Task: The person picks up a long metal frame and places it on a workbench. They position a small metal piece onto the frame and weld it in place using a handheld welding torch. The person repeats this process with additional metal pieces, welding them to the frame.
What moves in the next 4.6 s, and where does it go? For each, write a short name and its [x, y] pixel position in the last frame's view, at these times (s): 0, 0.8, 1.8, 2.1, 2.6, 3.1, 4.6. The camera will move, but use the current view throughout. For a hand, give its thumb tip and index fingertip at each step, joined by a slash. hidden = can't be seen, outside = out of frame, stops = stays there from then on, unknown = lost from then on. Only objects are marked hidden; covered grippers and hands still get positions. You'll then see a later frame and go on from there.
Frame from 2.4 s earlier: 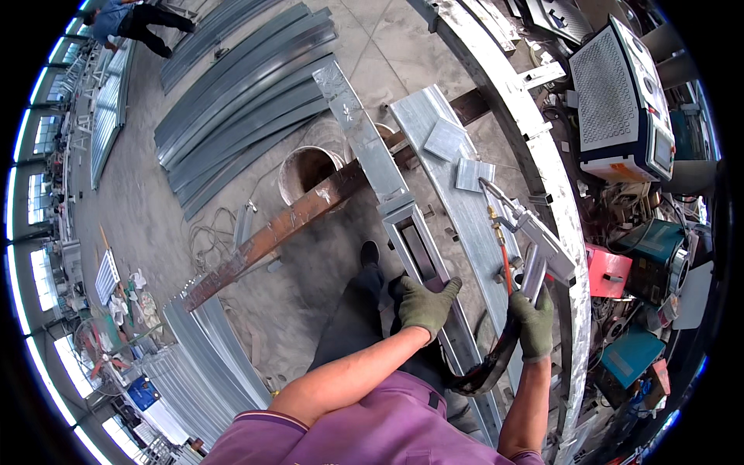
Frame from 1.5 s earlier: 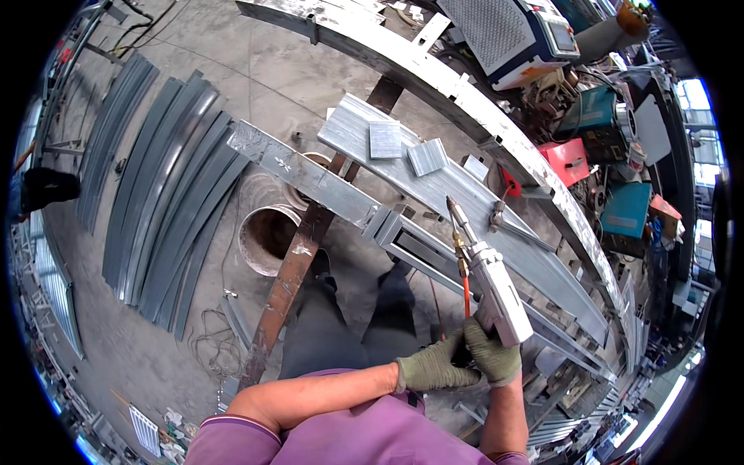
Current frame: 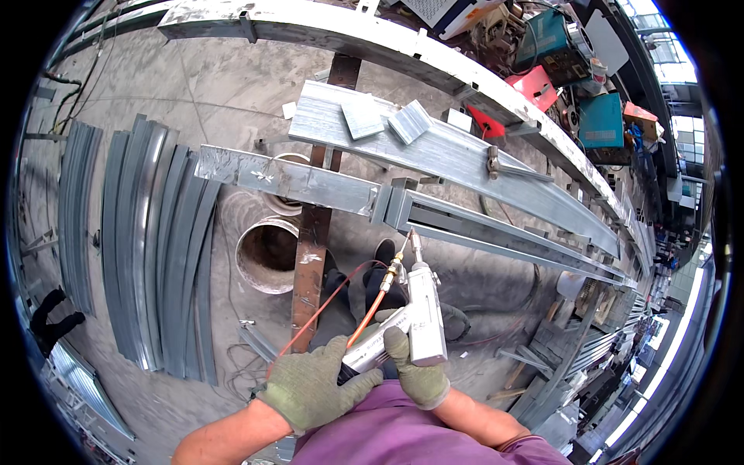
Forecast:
handheld welding torch: [418, 308] [415, 300] [414, 301] [413, 302] [411, 305] [407, 308] [481, 236]
left hand: [375, 384]/[342, 348] [375, 370]/[333, 352] [371, 376]/[337, 354] [371, 377]/[335, 357] [369, 380]/[334, 357] [370, 382]/[334, 359] [478, 272]/[452, 236]
right hand: [384, 334]/[383, 318] [378, 323]/[378, 310] [377, 326]/[378, 315] [377, 326]/[377, 315] [370, 334]/[375, 316] [369, 334]/[373, 322] [483, 273]/[477, 252]

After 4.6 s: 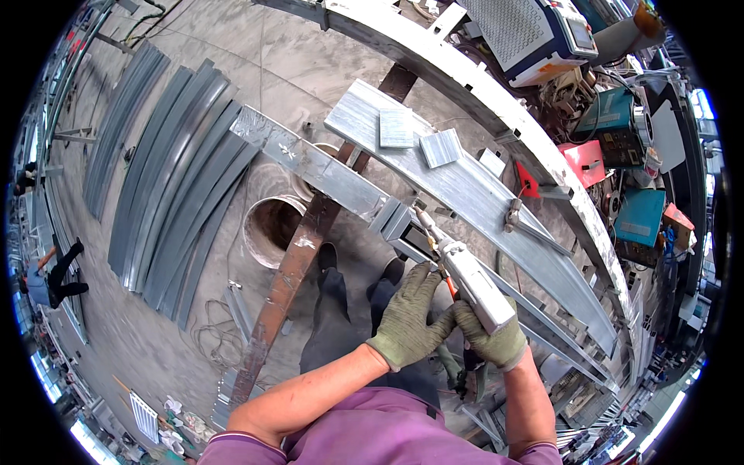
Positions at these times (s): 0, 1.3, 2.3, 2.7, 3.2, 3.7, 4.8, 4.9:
handheld welding torch: [467, 279] [464, 279] [465, 278] [464, 268] [465, 274] [463, 277] [461, 294] [459, 297]
left hand: [452, 314]/[439, 269] [450, 314]/[436, 272] [443, 322]/[434, 290] [440, 326]/[431, 306] [436, 329]/[423, 310] [427, 326]/[417, 304] [414, 330]/[406, 312] [414, 331]/[406, 313]
right hand: [454, 315]/[457, 292] [450, 309]/[453, 302] [449, 311]/[453, 296] [450, 298]/[455, 275] [449, 303]/[454, 288] [444, 304]/[449, 293] [440, 322]/[445, 310] [438, 325]/[444, 310]

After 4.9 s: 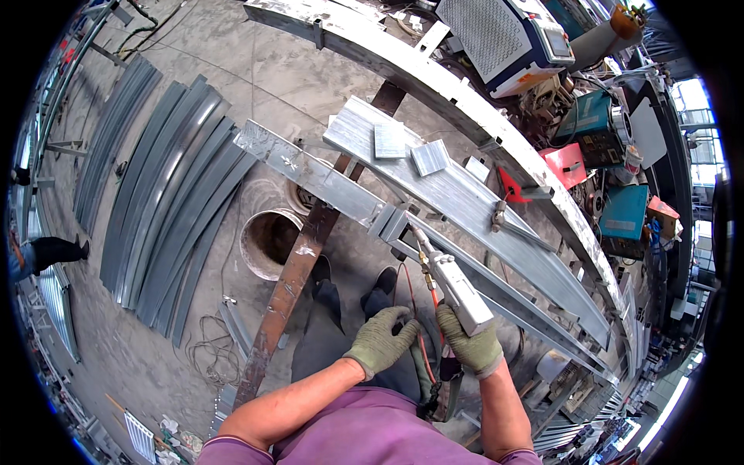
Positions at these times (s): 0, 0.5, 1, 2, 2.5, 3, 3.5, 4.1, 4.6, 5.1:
handheld welding torch: [456, 288] [451, 284] [449, 284] [443, 284] [444, 286] [456, 292] [431, 250] [405, 269] [495, 244] [495, 282]
long metal frame: [421, 248] [421, 248] [421, 248] [421, 248] [421, 248] [421, 248] [421, 248] [421, 248] [421, 248] [455, 261]
left hand: [415, 326]/[406, 311] [413, 327]/[402, 311] [412, 326]/[401, 310] [411, 326]/[401, 310] [411, 326]/[401, 311] [409, 329]/[399, 312] [437, 311]/[439, 291] [425, 299]/[423, 287] [481, 305]/[472, 288] [483, 322]/[472, 301]
right hand: [438, 316]/[443, 302] [434, 311]/[438, 298] [431, 312]/[438, 295] [424, 313]/[431, 297] [423, 316]/[430, 299] [437, 321]/[444, 308] [401, 296]/[409, 286] [446, 322]/[448, 288] [508, 293]/[518, 276] [521, 319]/[531, 303]

